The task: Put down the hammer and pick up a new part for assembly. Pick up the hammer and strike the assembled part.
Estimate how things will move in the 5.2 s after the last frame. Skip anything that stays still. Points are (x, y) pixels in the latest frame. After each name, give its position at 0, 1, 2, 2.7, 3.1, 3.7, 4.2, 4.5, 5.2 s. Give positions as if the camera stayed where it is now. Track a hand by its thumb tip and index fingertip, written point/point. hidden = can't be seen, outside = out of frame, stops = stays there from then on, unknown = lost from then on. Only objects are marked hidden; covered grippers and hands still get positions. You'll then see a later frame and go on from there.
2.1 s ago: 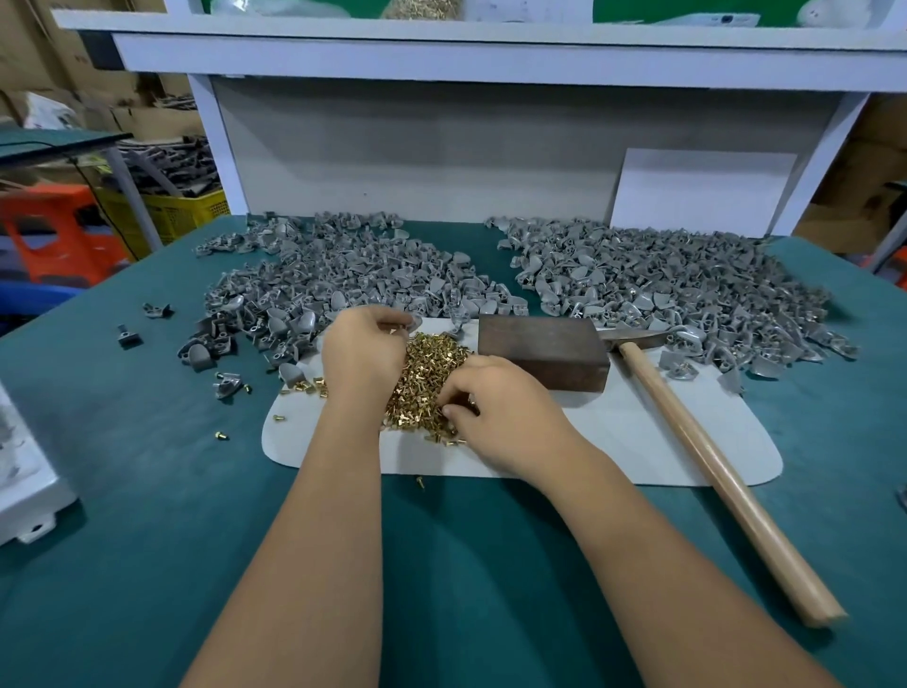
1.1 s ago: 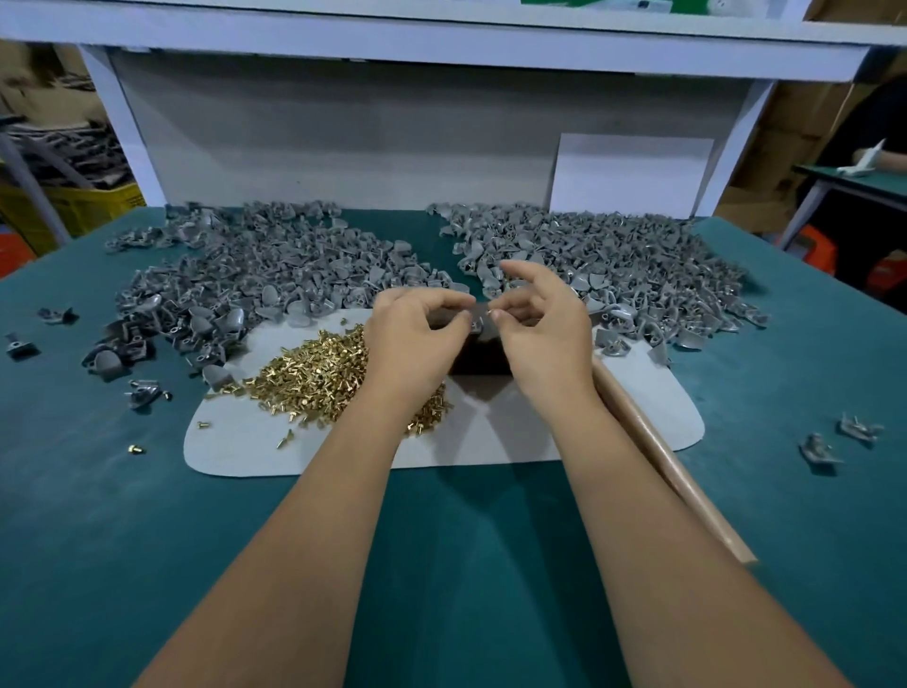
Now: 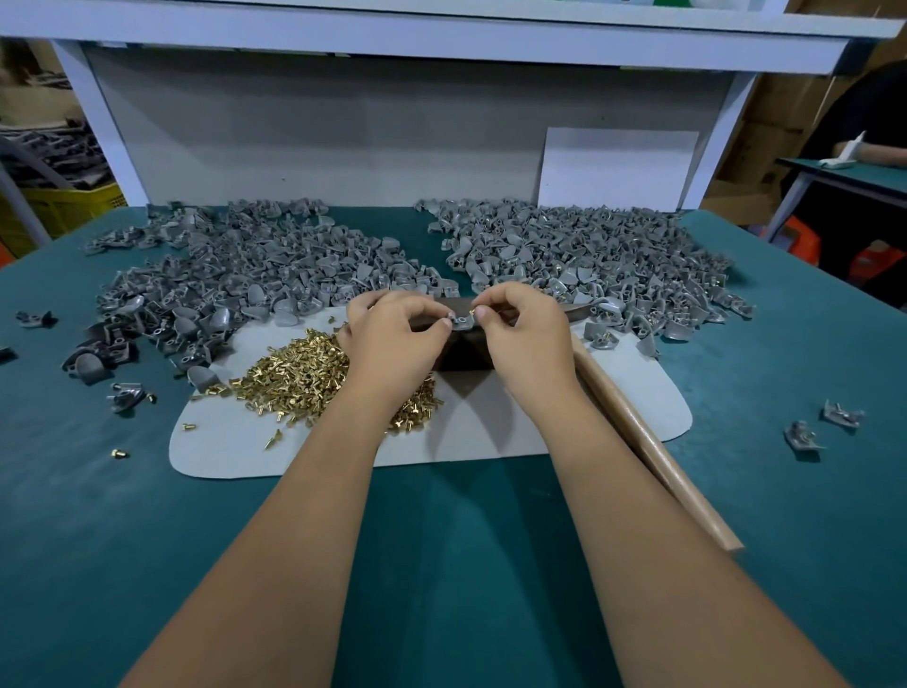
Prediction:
wooden-handled hammer: (633, 424) (633, 424) (633, 424) (633, 424) (633, 424) (633, 424) (633, 424) (633, 409) (646, 346)
right hand: (482, 309)/(470, 309) (476, 317)/(470, 320) (474, 315)/(469, 321) (490, 310)/(472, 304) (471, 312)/(464, 318) (475, 312)/(465, 315) (523, 283)/(501, 273) (570, 329)/(600, 365) (590, 305)/(594, 281)

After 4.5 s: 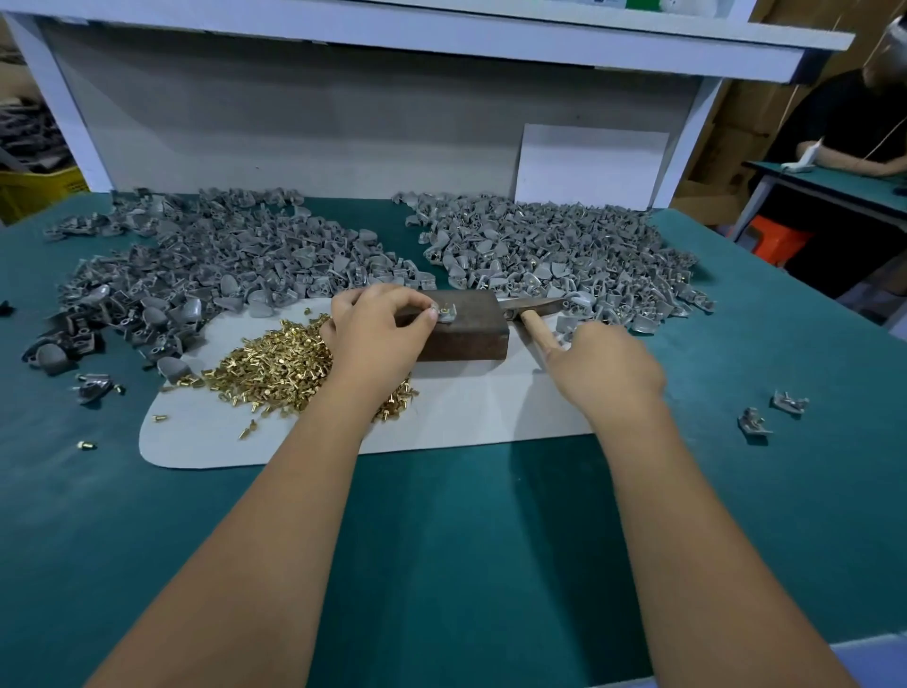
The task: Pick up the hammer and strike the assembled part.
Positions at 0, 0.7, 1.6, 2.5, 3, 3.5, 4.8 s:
wooden-handled hammer: (598, 397) (606, 337) (596, 350) (597, 364) (597, 350) (587, 335) (590, 366)
right hand: (542, 322)/(570, 357) (560, 298)/(564, 275) (528, 313)/(510, 256) (536, 321)/(520, 260) (539, 310)/(525, 250) (544, 299)/(532, 227) (517, 320)/(482, 253)

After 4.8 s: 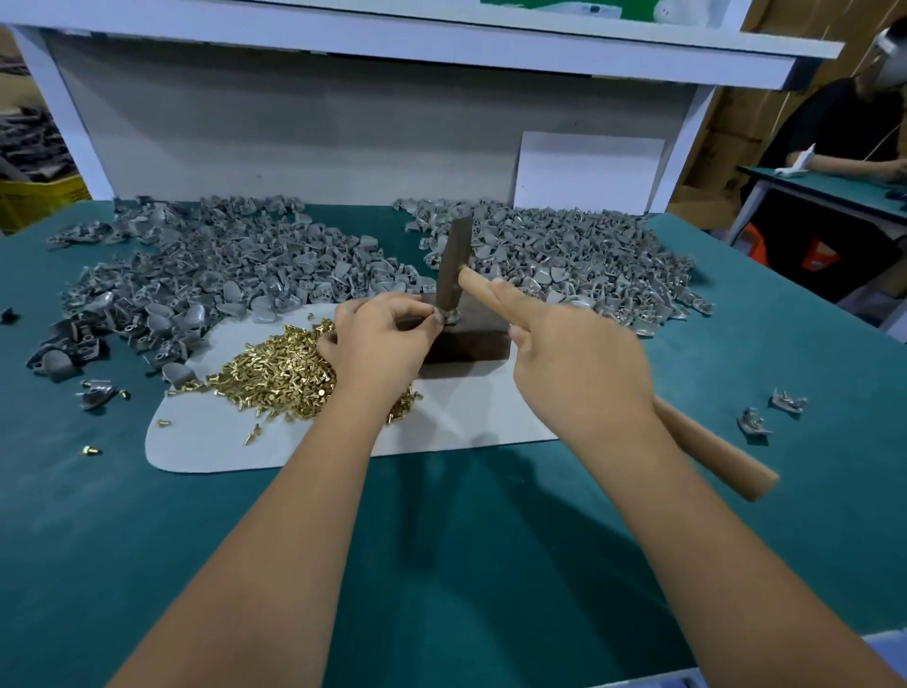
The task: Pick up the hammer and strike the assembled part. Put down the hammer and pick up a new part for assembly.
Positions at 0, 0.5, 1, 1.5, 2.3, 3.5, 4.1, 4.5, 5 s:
wooden-handled hammer: (592, 366) (598, 354) (591, 320) (600, 365) (598, 409) stops
small grey plastic clip: (449, 318) (450, 314) (450, 313) (450, 312) (473, 309) hidden hidden hidden hidden
left hand: (442, 307)/(442, 317) (443, 308)/(443, 317) (443, 306)/(443, 317) (439, 304)/(442, 315) (461, 305)/(462, 302) (264, 290)/(262, 260) (192, 297)/(149, 285) (64, 301)/(46, 292) (166, 282)/(152, 250)
right hand: (519, 322)/(484, 256) (524, 305)/(501, 240) (538, 270)/(519, 214) (562, 316)/(561, 289) (517, 314)/(519, 305) (382, 353)/(368, 329) (349, 367)/(334, 345) stops

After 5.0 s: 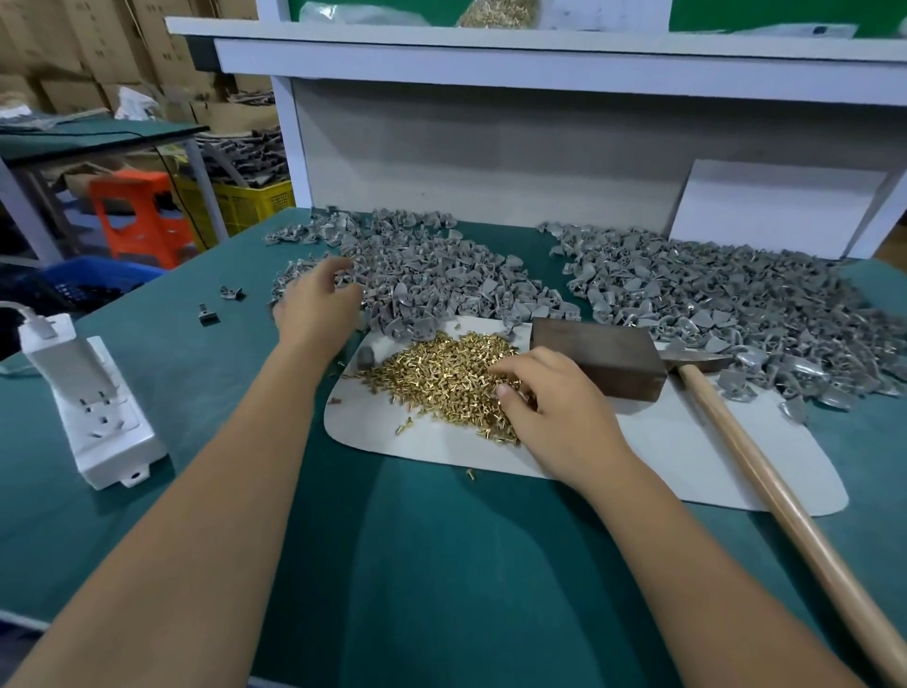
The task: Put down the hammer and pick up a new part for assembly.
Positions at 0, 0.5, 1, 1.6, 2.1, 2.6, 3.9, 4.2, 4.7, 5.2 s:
small grey plastic clip: hidden hidden (418, 316) (433, 286) (534, 298) (585, 334) (601, 337) (586, 342) (594, 349) (593, 346)
left hand: (354, 283)/(347, 255) (365, 282)/(380, 260) (404, 325)/(417, 323) (443, 285)/(448, 277) (541, 298)/(550, 285) (589, 343)/(606, 314) (596, 321)/(604, 335) (556, 336)/(581, 311) (581, 342)/(595, 336) (586, 343)/(592, 342)
right hand: (500, 382)/(489, 363) (504, 379)/(492, 364) (485, 399)/(484, 389) (477, 403)/(482, 403) (534, 383)/(528, 383) (642, 329)/(635, 329) (607, 333)/(611, 316) (620, 332)/(615, 332) (612, 341)/(602, 343) (604, 340)/(595, 344)

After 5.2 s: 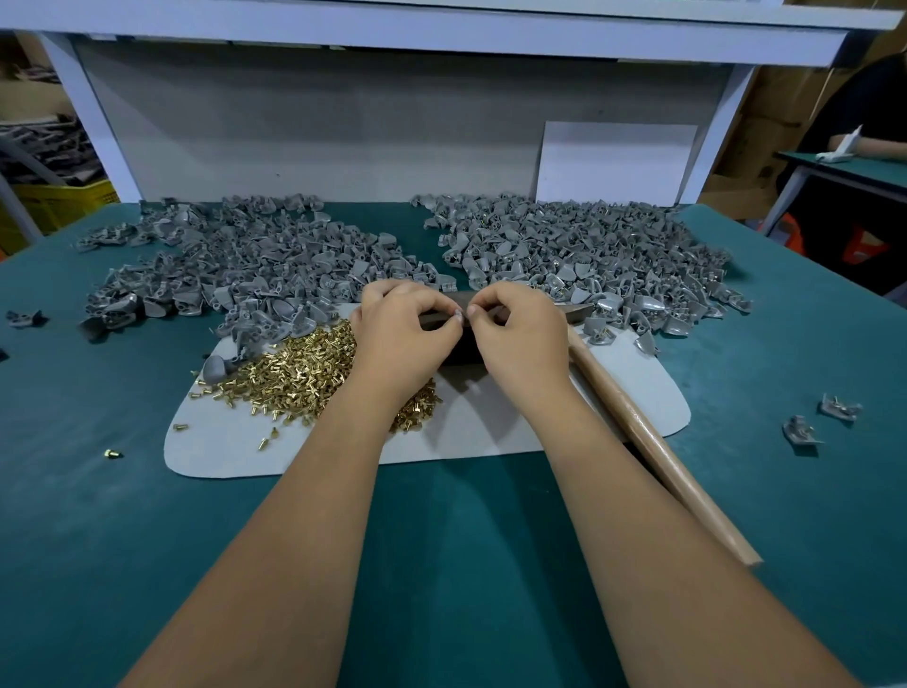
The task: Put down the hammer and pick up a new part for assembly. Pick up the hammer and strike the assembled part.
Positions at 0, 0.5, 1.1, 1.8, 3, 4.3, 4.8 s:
wooden-handled hammer: (639, 424) (639, 424) (639, 424) (639, 424) (640, 419) (645, 362) (633, 371)
right hand: (473, 307)/(464, 312) (471, 306)/(466, 313) (469, 309)/(461, 311) (482, 301)/(471, 302) (572, 352)/(588, 361) (547, 311)/(526, 277) (544, 313)/(526, 263)

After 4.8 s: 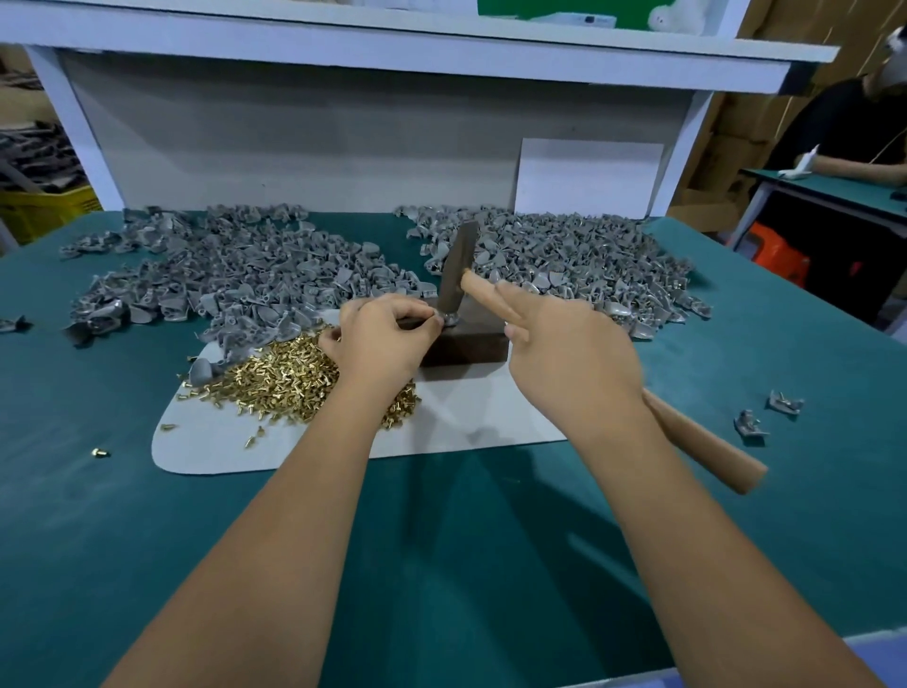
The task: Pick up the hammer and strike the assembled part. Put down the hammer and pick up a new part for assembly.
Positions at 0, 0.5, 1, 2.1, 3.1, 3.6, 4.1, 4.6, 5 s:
wooden-handled hammer: (590, 365) (591, 342) (599, 322) (591, 407) stops
left hand: (439, 309)/(438, 319) (440, 310)/(442, 314) (440, 311)/(438, 313) (445, 306)/(447, 310) (355, 316)/(375, 279) (341, 329)/(348, 330) (367, 290)/(365, 303) (290, 275)/(282, 251) (336, 300)/(316, 268)
right hand: (516, 316)/(499, 269) (532, 290)/(520, 234) (537, 276)/(524, 217) (546, 315)/(559, 324) (476, 320)/(467, 293) (382, 381)/(376, 380) (410, 356)/(404, 356) (399, 358)/(384, 354) (399, 364)/(385, 369)

